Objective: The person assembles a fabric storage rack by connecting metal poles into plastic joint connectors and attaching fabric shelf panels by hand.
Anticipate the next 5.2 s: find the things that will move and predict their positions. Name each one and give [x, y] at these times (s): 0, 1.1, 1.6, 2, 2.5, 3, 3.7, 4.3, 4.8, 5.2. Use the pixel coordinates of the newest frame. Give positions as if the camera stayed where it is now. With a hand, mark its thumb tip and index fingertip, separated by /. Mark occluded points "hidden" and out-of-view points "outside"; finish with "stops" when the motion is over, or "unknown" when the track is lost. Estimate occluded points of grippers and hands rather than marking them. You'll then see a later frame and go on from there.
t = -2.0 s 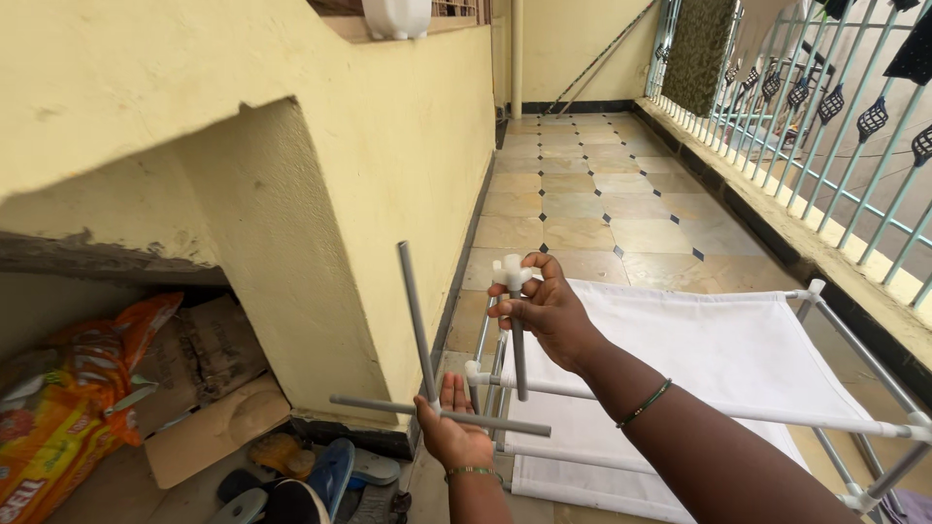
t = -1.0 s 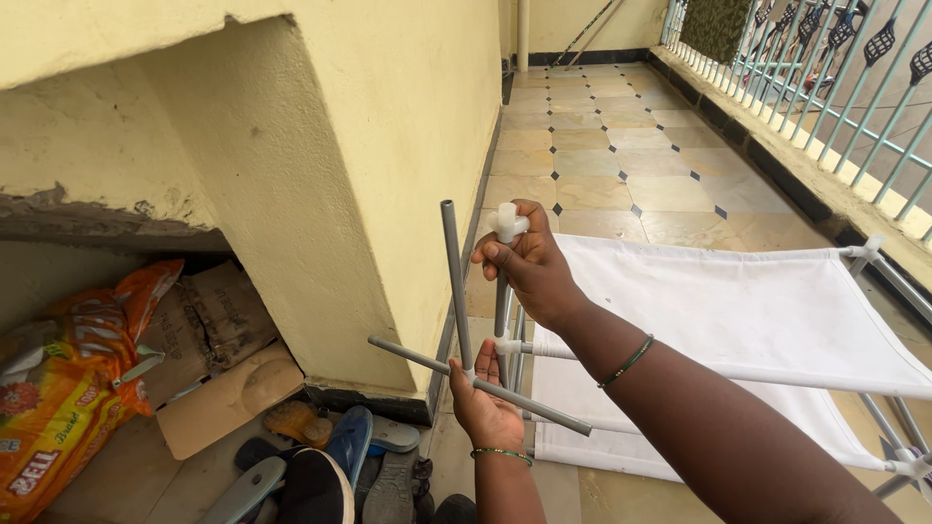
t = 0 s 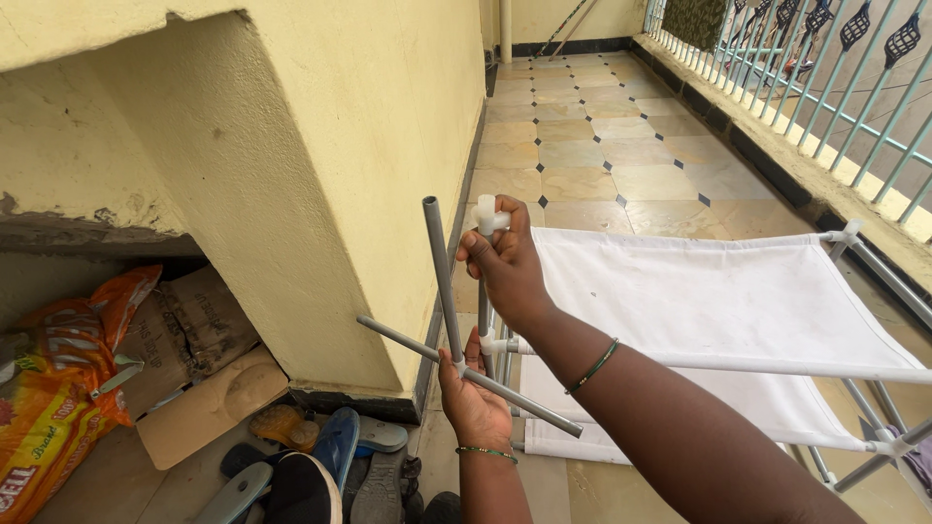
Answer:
T-shaped assembly of three grey poles: [457, 364] [459, 361] [462, 358] [461, 364] [464, 364] [464, 362] [468, 363] [464, 368] [437, 376] [575, 349]
left hand: [437, 350]/[453, 338] [441, 344]/[476, 325] [445, 341]/[464, 331] [444, 348]/[462, 334] [445, 345]/[471, 329] [447, 345]/[468, 332] [450, 348]/[466, 337] [445, 350]/[472, 337] [423, 365]/[452, 355] [603, 335]/[585, 335]
right hand: [468, 235]/[480, 206] [497, 256]/[483, 237] [474, 267]/[469, 260] [479, 274]/[460, 259] [479, 282]/[466, 278] [478, 281]/[464, 283] [479, 258]/[466, 280] [460, 264]/[469, 288] [655, 329]/[652, 304] [783, 332]/[770, 323]

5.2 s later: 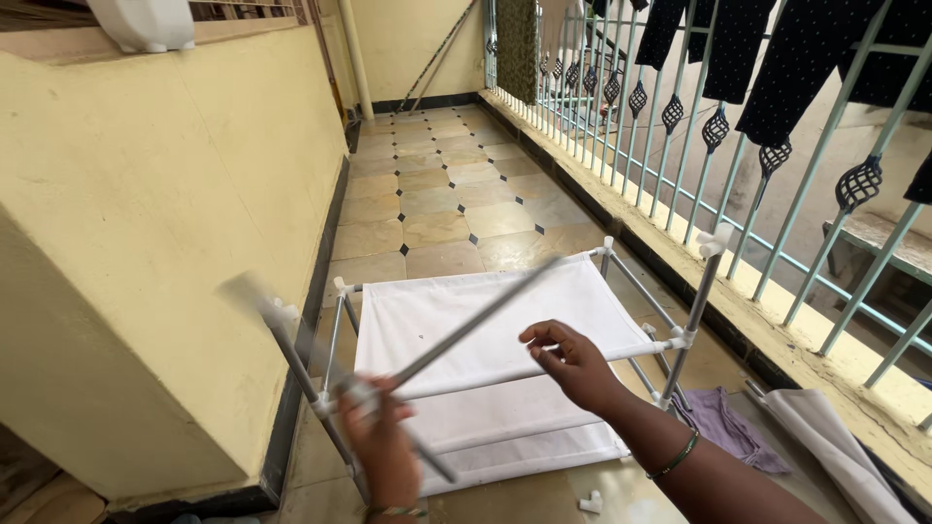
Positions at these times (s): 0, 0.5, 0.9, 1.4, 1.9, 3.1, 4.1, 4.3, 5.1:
T-shaped assembly of three grey poles: [364, 396] [491, 328] [501, 314] [511, 294] [538, 276] [582, 308] [514, 277] [496, 253] [597, 171]
left hand: [384, 379]/[376, 381] [507, 337]/[503, 311] [524, 313]/[503, 310] [519, 291]/[504, 297] [545, 276]/[528, 279] [538, 316]/[529, 316] [525, 257]/[523, 261] [501, 230]/[500, 240] [584, 277]/[564, 257]
right hand: [533, 345]/[525, 340] [604, 336]/[606, 363] [556, 358]/[561, 348] [552, 345]/[562, 353] [575, 332]/[584, 338] [575, 322]/[563, 306] [570, 341]/[552, 321] [612, 320]/[577, 328] [589, 215]/[586, 208]

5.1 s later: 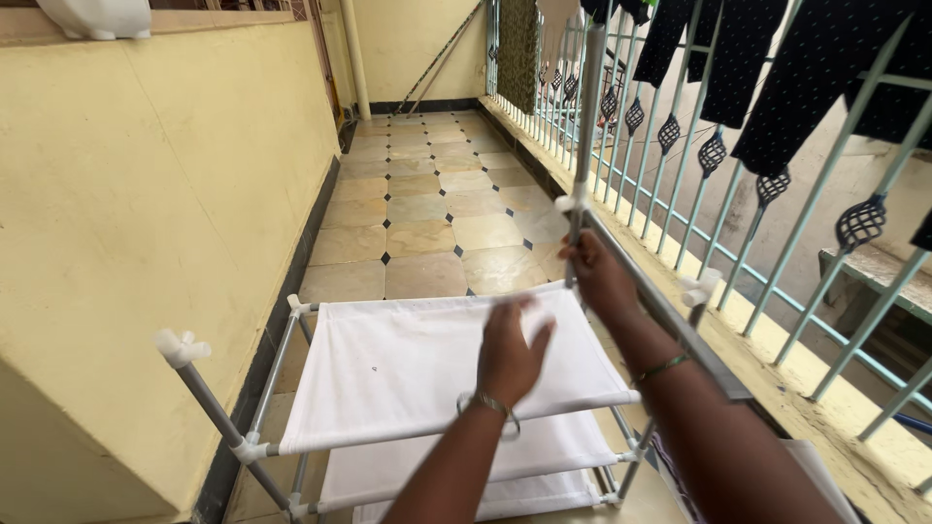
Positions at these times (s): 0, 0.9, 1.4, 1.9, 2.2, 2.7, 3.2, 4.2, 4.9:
T-shaped assembly of three grey poles: [577, 204] [612, 192] [616, 191] [624, 196] [620, 196] [662, 32] [693, 181] [643, 220] [629, 208]
left hand: [556, 325]/[534, 300] [513, 310]/[500, 292] [480, 320]/[468, 301] [479, 325]/[469, 302] [480, 331]/[469, 305] [480, 336]/[473, 311] [599, 297]/[593, 281] [600, 288]/[598, 282] [601, 289]/[597, 284]
right hand: [566, 252]/[564, 244] [593, 229]/[596, 225] [600, 230]/[598, 227] [603, 235]/[605, 235] [602, 234]/[605, 232] [636, 64]/[638, 62] [647, 227]/[643, 225] [610, 256]/[609, 254] [608, 252]/[607, 252]

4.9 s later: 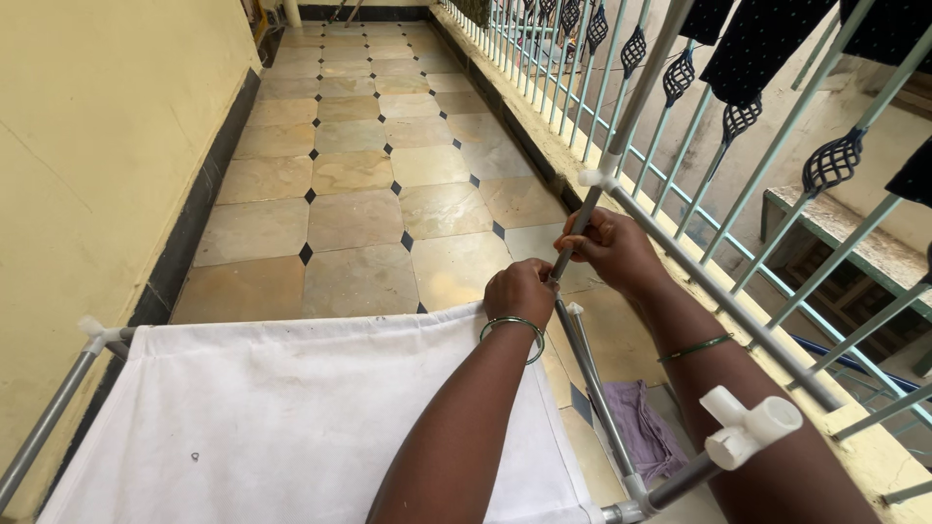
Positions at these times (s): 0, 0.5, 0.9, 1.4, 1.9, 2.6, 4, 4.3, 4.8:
T-shaped assembly of three grey poles: [601, 178] [577, 164] [587, 173] [589, 177] [590, 173] [570, 165] [602, 178] [602, 185] [587, 184]

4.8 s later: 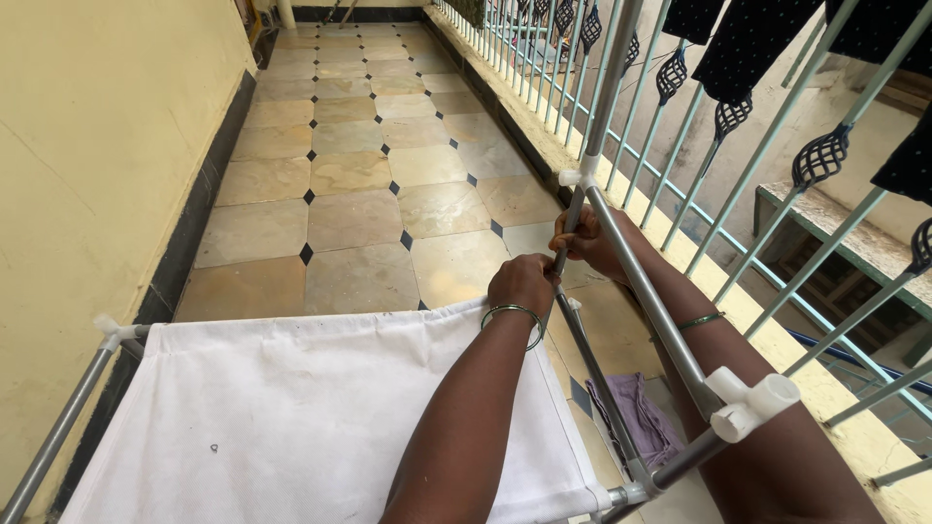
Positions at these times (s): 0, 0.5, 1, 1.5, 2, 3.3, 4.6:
T-shaped assembly of three grey poles: [584, 179] [593, 175] [568, 189] [530, 188] [556, 173] [554, 169] [584, 161]
left hand: [556, 277]/[555, 273] [526, 263]/[519, 223] [649, 334]/[664, 330] [618, 307]/[650, 296] [661, 302]/[674, 285] [726, 330]/[686, 324] [442, 494]/[422, 455]
right hand: [553, 240]/[558, 240] [563, 234]/[562, 234] [618, 243]/[610, 219] [727, 413]/[714, 368] [761, 438]/[741, 393] [738, 413]/[710, 366] [671, 474]/[653, 396]

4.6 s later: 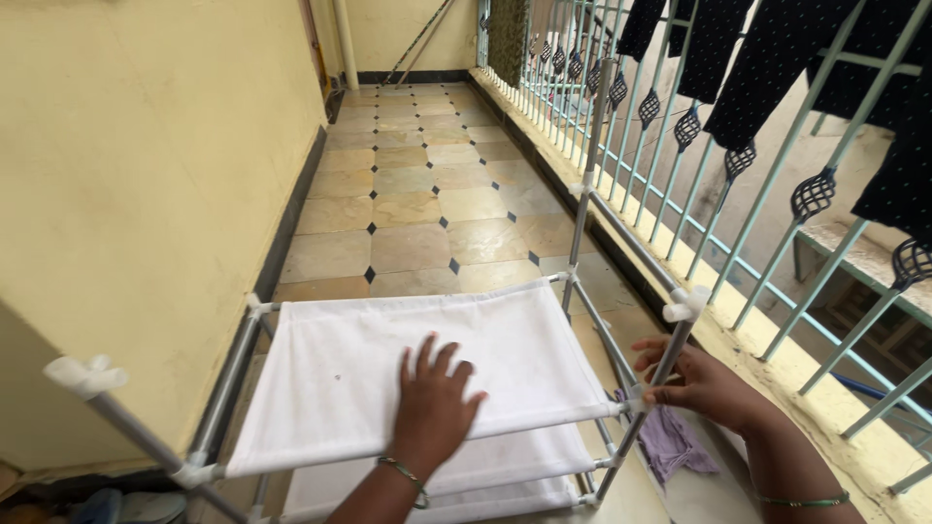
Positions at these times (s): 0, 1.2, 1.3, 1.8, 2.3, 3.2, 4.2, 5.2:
short grey pole with white end connector: [131, 428] [131, 428] [131, 428] [131, 428] [131, 428] [288, 409] hidden [213, 417]
T-shaped assembly of three grey poles: [585, 189] [585, 189] [585, 189] [585, 189] [585, 189] [575, 174] [576, 164] [576, 164]
storage rack with white fabric shelves: [425, 376] [425, 376] [425, 376] [425, 376] [425, 376] [464, 358] [445, 355] [445, 355]
small white plastic connector: hidden outside outside outside outside [331, 420] hidden hidden
grey metal pole with white joint: hidden [665, 395] [665, 395] [665, 395] [665, 395] [665, 395] [665, 395] [715, 396]
left hand: [484, 400]/[471, 375] [600, 418]/[581, 384] [599, 414]/[582, 380] [607, 422]/[594, 384] [365, 400]/[349, 383] [301, 419]/[307, 404] [605, 457]/[618, 444] [568, 450]/[575, 443]
right hand: [644, 396]/[634, 350] [769, 451]/[769, 447] [759, 484]/[760, 481] outside outside/[514, 523] [395, 383]/[394, 361] [699, 490]/[696, 477] [675, 410]/[675, 420]

